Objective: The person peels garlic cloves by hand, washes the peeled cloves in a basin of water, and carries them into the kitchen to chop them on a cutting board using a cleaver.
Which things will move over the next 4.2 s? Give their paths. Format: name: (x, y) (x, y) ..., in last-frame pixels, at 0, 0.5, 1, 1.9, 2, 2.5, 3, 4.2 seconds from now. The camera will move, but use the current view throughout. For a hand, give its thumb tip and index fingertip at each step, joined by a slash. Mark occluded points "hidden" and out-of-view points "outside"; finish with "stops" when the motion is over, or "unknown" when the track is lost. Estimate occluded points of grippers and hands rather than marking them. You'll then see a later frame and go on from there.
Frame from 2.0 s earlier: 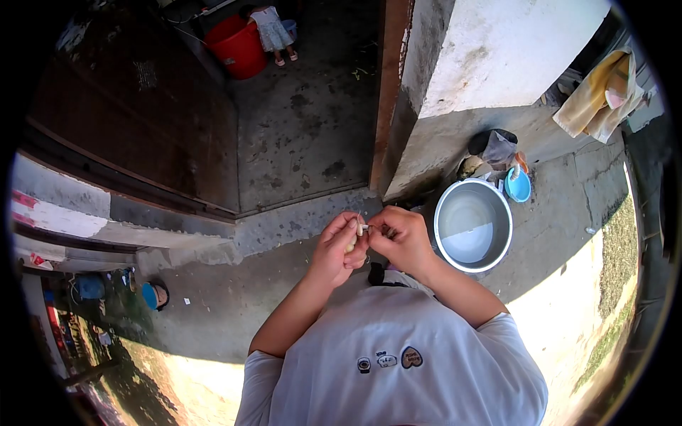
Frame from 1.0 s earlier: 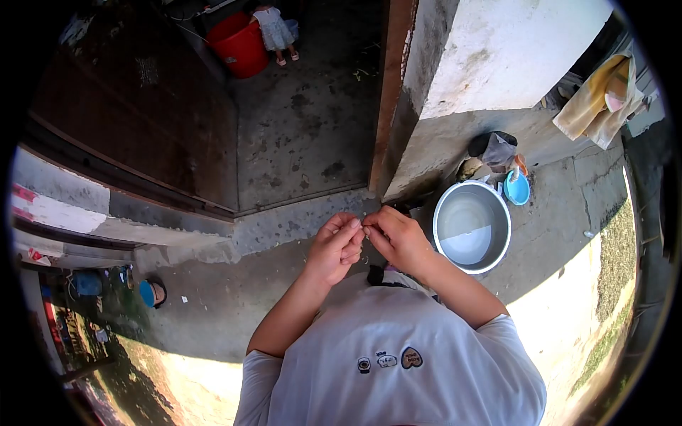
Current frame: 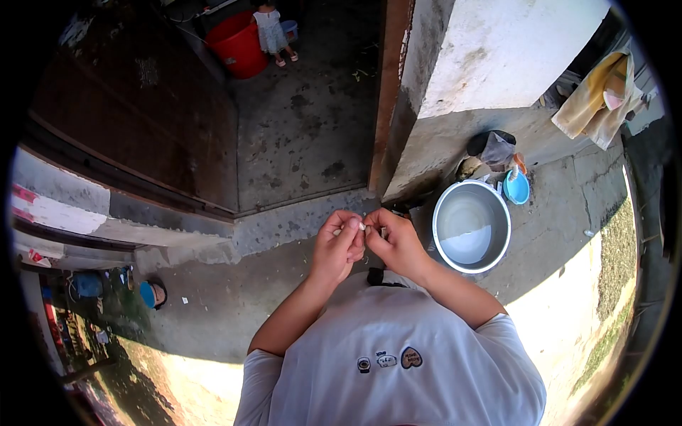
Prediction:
garlic cloves: (360, 227) (355, 230) (358, 238) (343, 236) (345, 236) (346, 235) (342, 237) (348, 240)
left hand: (354, 220)/(355, 225) (356, 229)/(366, 221) (359, 239)/(365, 220) (350, 235)/(356, 223) (351, 236)/(356, 222) (350, 233)/(356, 222) (350, 231)/(357, 223) (354, 235)/(356, 231)
right hand: (368, 233)/(370, 229) (382, 219)/(383, 215) (373, 236)/(369, 235) (371, 239)/(372, 241) (371, 238)/(372, 239) (367, 239)/(365, 232) (368, 242)/(365, 232) (367, 243)/(372, 238)

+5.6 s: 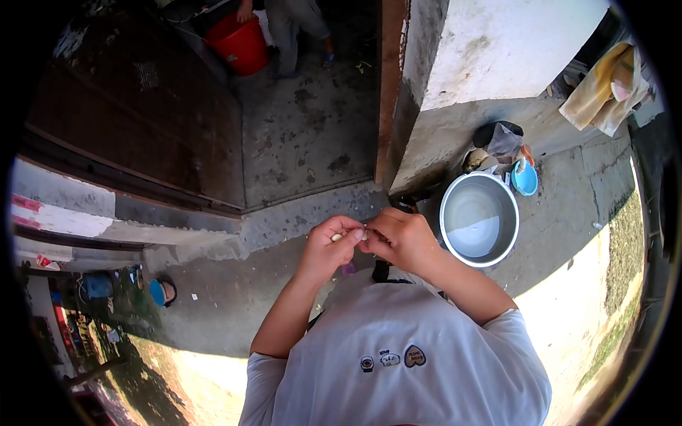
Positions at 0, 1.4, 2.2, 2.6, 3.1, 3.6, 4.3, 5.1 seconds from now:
garlic cloves: (350, 235) (340, 234) (331, 240) (358, 247) (347, 238) (357, 234) (348, 225) (358, 225)
left hand: (358, 228)/(359, 227) (354, 230)/(354, 225) (344, 245)/(344, 238) (374, 246)/(375, 230) (355, 236)/(354, 228) (353, 231)/(356, 230) (337, 217)/(348, 211) (352, 220)/(364, 214)
right hand: (367, 242)/(374, 234) (372, 237)/(370, 231) (370, 220)/(363, 208) (379, 207)/(356, 208) (364, 234)/(372, 235) (363, 239)/(370, 237) (373, 225)/(368, 213) (369, 228)/(365, 228)

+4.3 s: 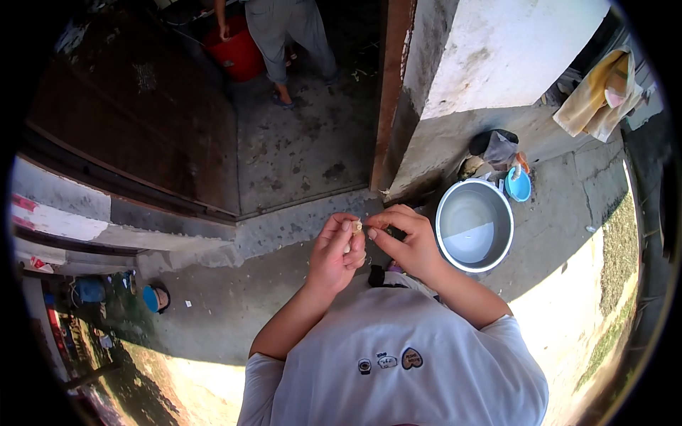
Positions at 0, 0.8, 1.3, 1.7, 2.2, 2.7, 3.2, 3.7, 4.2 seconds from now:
garlic cloves: (354, 231) (364, 231) (362, 227) (359, 229) (355, 221) (362, 235) (363, 241) (363, 238) (361, 243)
left hand: (343, 223)/(354, 218) (358, 227)/(369, 220) (356, 225)/(366, 217) (367, 230)/(369, 221) (353, 224)/(362, 234) (357, 227)/(364, 236) stops
right hand: (379, 231)/(374, 219) (375, 234)/(370, 234) (374, 227)/(372, 234) (378, 227)/(373, 228) (382, 231)/(387, 238) (383, 242)/(378, 233) (381, 251)/(379, 241) (382, 244)/(379, 236) (382, 251)/(379, 241)

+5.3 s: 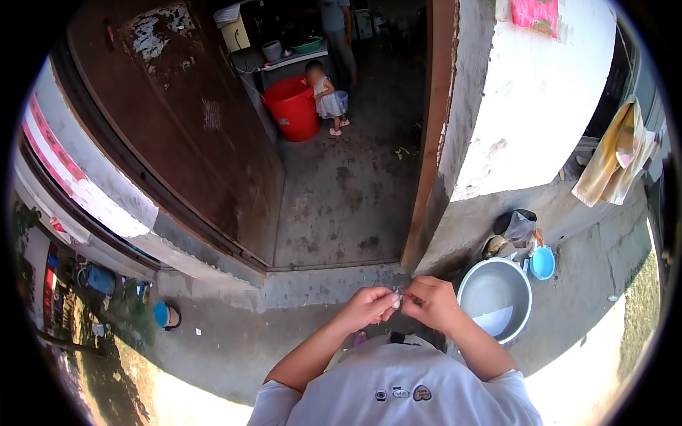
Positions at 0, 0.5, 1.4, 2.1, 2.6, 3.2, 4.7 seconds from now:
left hand: (394, 294)/(395, 304) (384, 282)/(394, 292) (391, 292)/(397, 296) (394, 294)/(391, 293) (394, 293)/(391, 293) (396, 291)/(392, 292) (391, 292)/(386, 292)

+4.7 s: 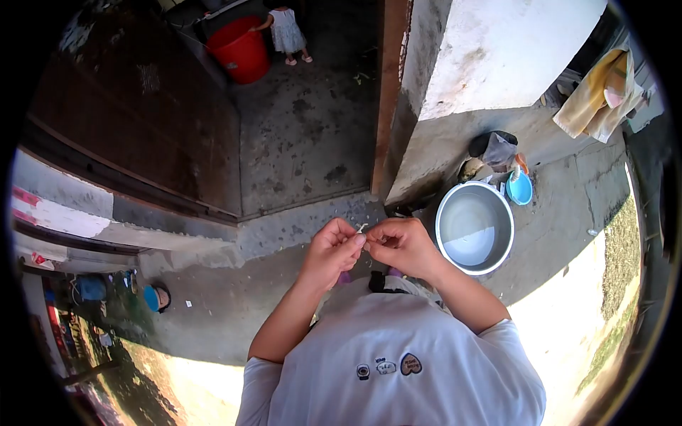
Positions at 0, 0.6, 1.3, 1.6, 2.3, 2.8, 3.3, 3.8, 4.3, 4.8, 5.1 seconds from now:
garlic cloves: (359, 236) (358, 234) (358, 235) (359, 233) (356, 229) (354, 239) (351, 243) (343, 243) (347, 251) (346, 246) (347, 235)
left hand: (359, 235)/(353, 236) (355, 228)/(353, 230) (355, 226)/(354, 229) (357, 227)/(352, 230) (350, 229)/(356, 224) (348, 235)/(356, 231) (347, 229)/(357, 233) (339, 225)/(345, 230) (347, 230)/(348, 237) (343, 233)/(355, 237) (340, 227)/(350, 225)
right hand: (372, 247)/(368, 240) (372, 243)/(370, 235) (374, 240)/(372, 233) (370, 242)/(371, 236) (373, 228)/(372, 215) (372, 236)/(373, 230) (373, 237)/(374, 234) (366, 243)/(364, 237) (362, 248)/(363, 240) (389, 223)/(393, 224) (366, 243)/(360, 236)

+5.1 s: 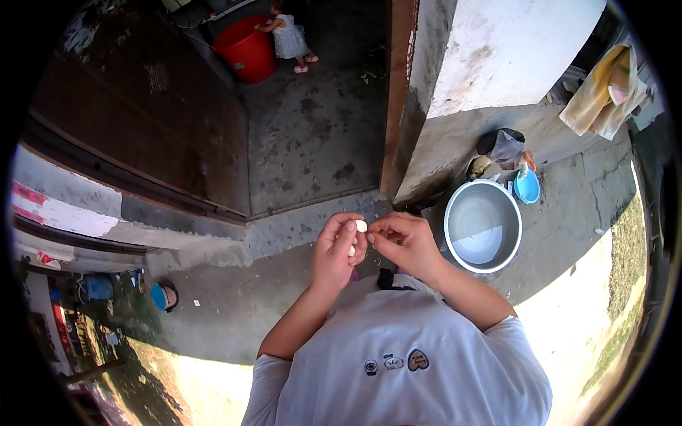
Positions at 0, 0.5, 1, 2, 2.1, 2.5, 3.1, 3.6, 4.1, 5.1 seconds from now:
garlic cloves: (358, 230) (360, 228) (360, 222) (341, 231) (341, 231) (343, 232) (341, 222) (325, 235) (308, 229) (434, 237)
left hand: (351, 223)/(361, 221) (355, 225)/(360, 222) (354, 222)/(360, 217) (334, 226)/(340, 218) (335, 225)/(339, 217) (337, 225)/(340, 220) (338, 216)/(339, 211) (321, 228)/(329, 224) (300, 216)/(312, 206) (442, 218)/(443, 229)
right hand: (377, 239)/(372, 231) (373, 235)/(371, 230) (371, 231)/(372, 225) (357, 239)/(355, 225) (354, 239)/(354, 227) (357, 238)/(358, 228) (352, 227)/(355, 221) (336, 235)/(338, 230) (330, 223)/(328, 209) (531, 180)/(543, 167)

